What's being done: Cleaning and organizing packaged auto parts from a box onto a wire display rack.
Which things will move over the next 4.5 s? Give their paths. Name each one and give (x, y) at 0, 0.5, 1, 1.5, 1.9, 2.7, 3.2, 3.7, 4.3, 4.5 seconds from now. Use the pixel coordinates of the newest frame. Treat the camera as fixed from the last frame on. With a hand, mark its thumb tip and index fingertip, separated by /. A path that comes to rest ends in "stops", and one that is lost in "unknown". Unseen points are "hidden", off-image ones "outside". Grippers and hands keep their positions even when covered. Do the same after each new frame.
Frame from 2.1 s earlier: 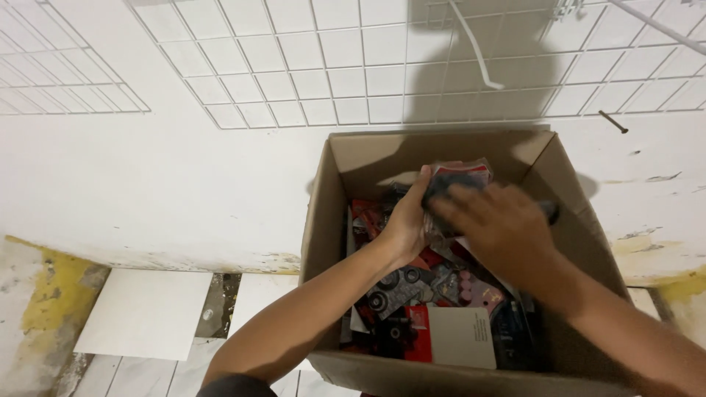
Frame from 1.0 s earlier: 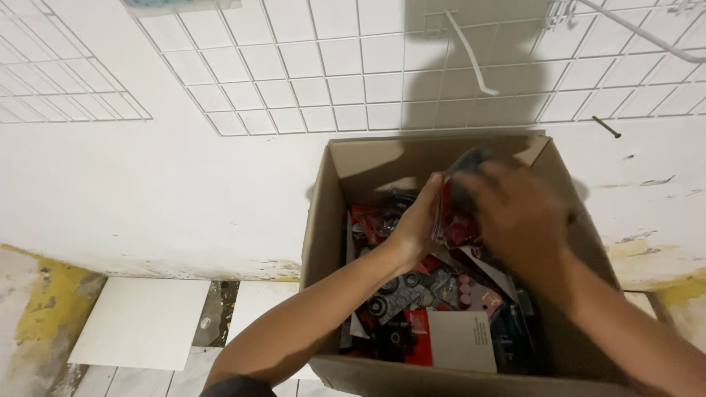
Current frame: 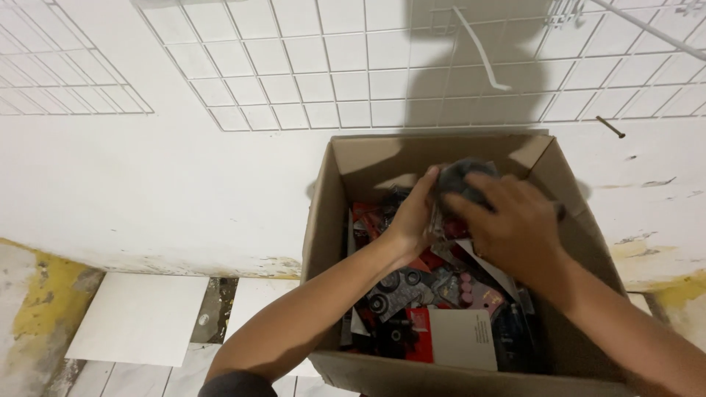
red and clear packet of pink rollers: (448, 218) (456, 204) (462, 200) (456, 198) (442, 174) (430, 171) (432, 173) (443, 179) (456, 212) (449, 182)
dark grey cloth: (464, 183) (485, 164) (507, 152) (493, 163) (489, 168) (461, 199) (450, 211) (445, 209) (473, 172) (495, 195)
left hand: (433, 168)/(467, 168) (436, 152)/(451, 150) (436, 156)/(467, 149) (434, 163)/(470, 161) (403, 133)/(450, 140) (385, 146)/(432, 154) (389, 150)/(428, 149) (414, 158)/(437, 147) (444, 171)/(456, 157) (445, 172)/(441, 139)
right hand: (467, 199)/(452, 192) (494, 180)/(477, 168) (511, 171)/(495, 155) (494, 186)/(476, 183) (500, 190)/(480, 185) (462, 220)/(446, 218) (457, 222)/(443, 218) (447, 228)/(435, 226) (484, 180)/(470, 178) (495, 166)/(495, 150)

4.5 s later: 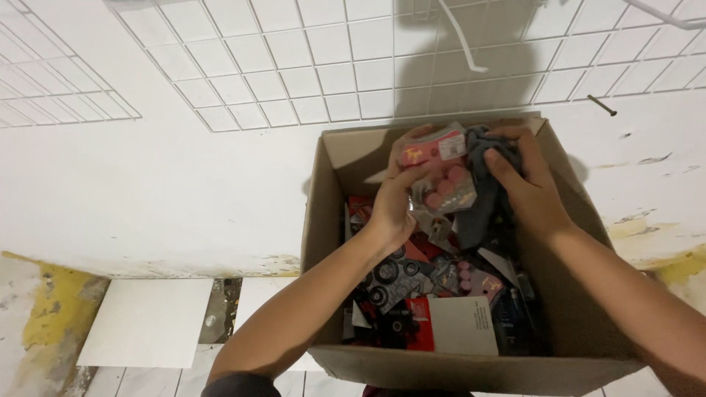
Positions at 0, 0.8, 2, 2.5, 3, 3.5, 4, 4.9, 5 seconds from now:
red and clear packet of pink rollers: (438, 171) (440, 167) (451, 170) (437, 185) (435, 181) (437, 170) (432, 170) (440, 172) (441, 170)
dark grey cloth: (485, 182) (444, 176) (437, 192) (469, 157) (468, 161) (452, 186) (437, 210) (428, 212) (427, 198)
left hand: (434, 161)/(428, 127) (410, 141)/(451, 151) (420, 136)/(458, 154) (419, 146)/(456, 156) (420, 137)/(448, 137) (412, 133)/(434, 132) (403, 135)/(432, 139) (409, 145)/(440, 156) (416, 140)/(442, 150)
right hand: (484, 152)/(483, 136) (454, 189)/(443, 154) (446, 202)/(435, 191) (475, 173)/(465, 149) (469, 177)/(464, 166) (461, 205)/(455, 194) (442, 235)/(433, 215) (431, 231)/(417, 219) (438, 217)/(428, 205)

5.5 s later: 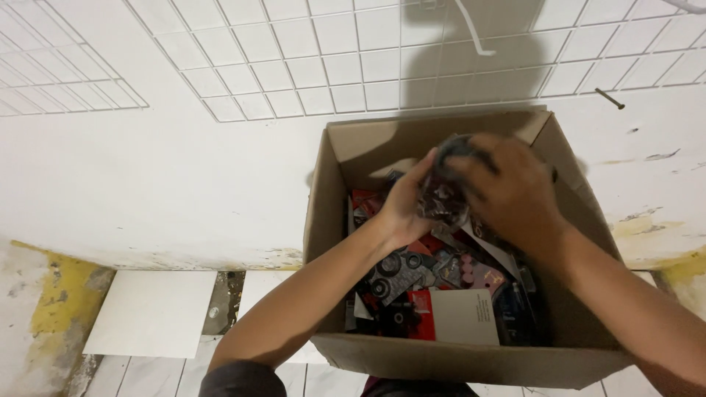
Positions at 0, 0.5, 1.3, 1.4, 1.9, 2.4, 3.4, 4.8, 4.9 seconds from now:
red and clear packet of pink rollers: (443, 193) (446, 192) (430, 187) (438, 187) (430, 167) (447, 173) (467, 159) (459, 183) (468, 173)
dark grey cloth: (459, 157) (465, 155) (441, 174) (461, 154) (445, 193) (473, 175) (498, 122) (474, 144) (467, 151)
left hand: (433, 145)/(457, 156) (437, 150)/(458, 154) (429, 139)/(451, 152) (427, 143)/(450, 155) (412, 133)/(443, 147) (453, 153)/(454, 127) (447, 169)/(449, 132) (457, 180)/(466, 138) (455, 189)/(462, 137)
right hand: (458, 166)/(455, 158) (466, 164)/(462, 149) (451, 193)/(444, 185) (467, 175)/(456, 158) (459, 217)/(445, 196) (433, 195)/(476, 136) (510, 160)/(489, 123) (487, 171)/(463, 154) (474, 175)/(452, 161)

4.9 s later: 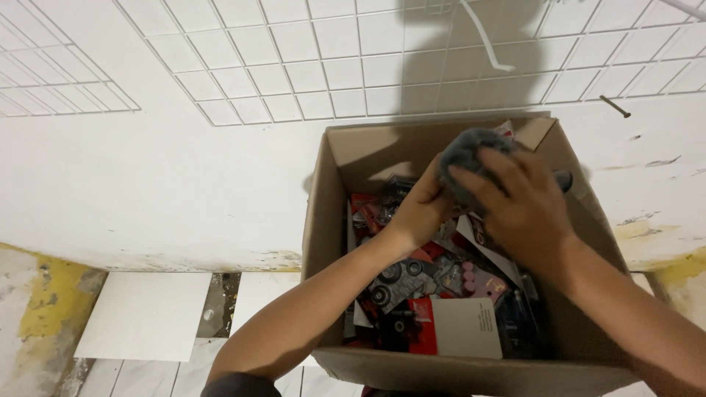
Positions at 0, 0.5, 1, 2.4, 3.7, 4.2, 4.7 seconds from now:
red and clear packet of pink rollers: (472, 182) (471, 190) (475, 175) (464, 194) (464, 147) (441, 157) (441, 156)
dark grey cloth: (471, 161) (486, 146) (506, 137) (479, 162) (478, 172) (473, 184) (470, 188)
left hand: (459, 198)/(466, 145) (460, 189)/(465, 147) (458, 189)/(465, 152) (464, 191)/(478, 160) (434, 155)/(446, 143) (411, 138)/(400, 136) (411, 138)/(402, 137)
right hand: (478, 185)/(457, 171) (500, 181)/(483, 158) (521, 175)/(506, 137) (481, 187)/(479, 160) (456, 203)/(442, 201) (463, 202)/(458, 194) (469, 202)/(455, 193)

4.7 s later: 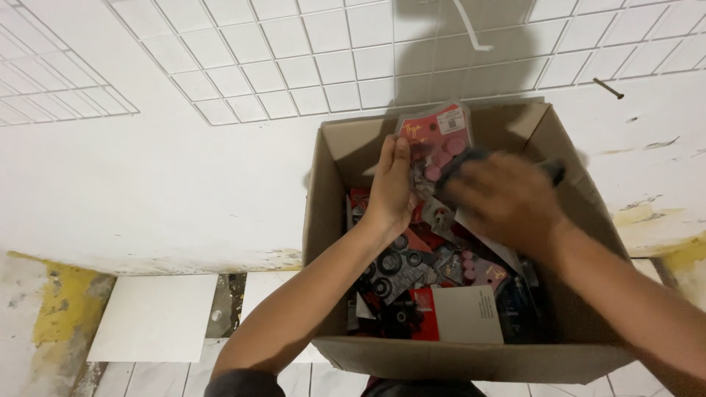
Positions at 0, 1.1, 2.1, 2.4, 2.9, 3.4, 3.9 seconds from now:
red and clear packet of pink rollers: (435, 147) (463, 149) (445, 161) (458, 152) (448, 152) (458, 167) (457, 170)
dark grey cloth: (462, 176) (463, 165) (480, 147) (456, 177) (467, 156) (495, 139) (489, 140)
left hand: (403, 130)/(395, 129) (434, 157)/(447, 157) (416, 149)/(434, 150) (436, 154)/(440, 148) (426, 151)/(435, 150) (429, 156)/(439, 166) (440, 162)/(451, 169)
right hand: (462, 191)/(447, 182) (454, 199)/(439, 186) (485, 154)/(475, 151) (446, 206)/(429, 203) (468, 178)/(457, 169) (498, 156)/(489, 138) (477, 159)/(475, 136)

